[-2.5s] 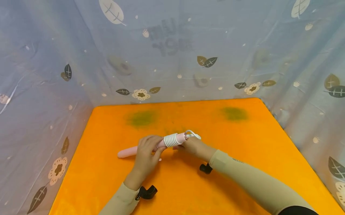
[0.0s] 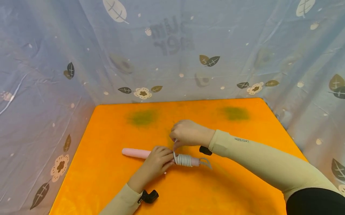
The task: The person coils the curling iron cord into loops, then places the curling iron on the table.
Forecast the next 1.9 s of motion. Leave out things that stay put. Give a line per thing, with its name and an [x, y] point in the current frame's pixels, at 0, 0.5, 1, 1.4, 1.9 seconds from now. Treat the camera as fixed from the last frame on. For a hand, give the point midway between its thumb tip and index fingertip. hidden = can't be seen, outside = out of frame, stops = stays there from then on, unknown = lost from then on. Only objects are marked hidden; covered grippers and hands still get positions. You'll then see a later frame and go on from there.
pink curling iron with white cord: [161, 157] [159, 155] [157, 146] [156, 141] hidden
left hand: [176, 160] [175, 157] [171, 145] [172, 137] unknown

